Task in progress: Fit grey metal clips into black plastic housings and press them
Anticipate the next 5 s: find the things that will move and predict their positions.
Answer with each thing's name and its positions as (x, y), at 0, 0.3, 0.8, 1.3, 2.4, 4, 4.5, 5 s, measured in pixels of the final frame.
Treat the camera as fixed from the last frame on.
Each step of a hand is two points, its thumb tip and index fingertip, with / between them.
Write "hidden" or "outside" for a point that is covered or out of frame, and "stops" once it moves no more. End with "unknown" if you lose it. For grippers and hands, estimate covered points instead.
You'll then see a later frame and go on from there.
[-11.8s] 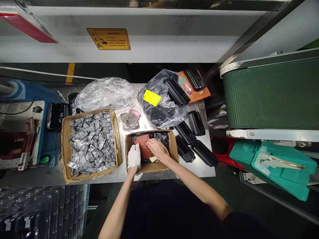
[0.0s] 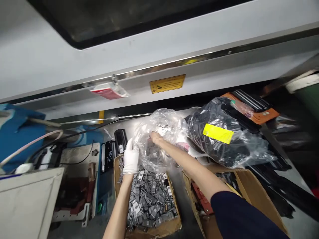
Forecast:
clear plastic bag of clips: (159, 138) (159, 138) (150, 128) stops
grey metal clip: hidden hidden (201, 223) (223, 224) hidden hidden hidden hidden
grey metal clip: hidden hidden outside outside (218, 196) (214, 196) (214, 198) (221, 206)
left hand: (134, 145)/(133, 137) (128, 150)/(117, 146) (199, 238)/(185, 204) (212, 217)/(211, 205) unknown

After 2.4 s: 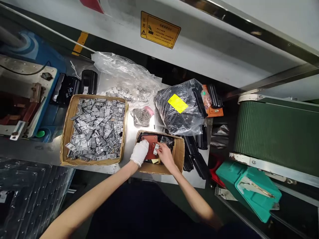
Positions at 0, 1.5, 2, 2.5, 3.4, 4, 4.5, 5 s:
right hand: (160, 150)/(156, 142) (154, 145)/(152, 145) (153, 148)/(153, 147) (157, 148)/(153, 145) (139, 102)/(140, 101) (136, 119)/(139, 117) (141, 116)/(141, 115) (162, 151)/(157, 148)

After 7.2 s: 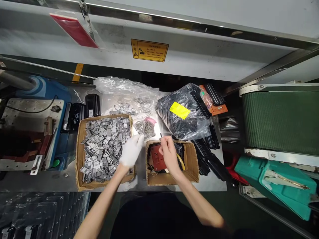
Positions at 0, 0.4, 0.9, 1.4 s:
small metal pin: (161, 136) (178, 153) (171, 181) hidden
left hand: (143, 137)/(143, 145) (148, 127)/(144, 129) (167, 186)/(164, 187) (157, 156)/(155, 159)
right hand: (161, 140)/(161, 146) (178, 155)/(177, 164) (173, 182)/(171, 188) (166, 155)/(163, 152)

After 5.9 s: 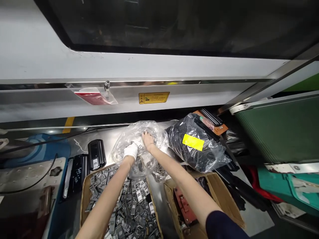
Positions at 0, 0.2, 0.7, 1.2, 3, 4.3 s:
clear plastic bag of clips: (140, 146) (140, 146) (150, 147) stops
grey metal clip: hidden hidden (163, 151) (199, 200) (193, 202) hidden
left hand: (138, 147)/(136, 147) (136, 147)/(135, 147) (142, 175)/(140, 159) (183, 208)/(184, 195) (185, 197)/(184, 196) unknown
right hand: (141, 140)/(141, 136) (143, 141)/(142, 138) (165, 155)/(157, 148) (199, 203)/(192, 195) (195, 197)/(189, 197) unknown

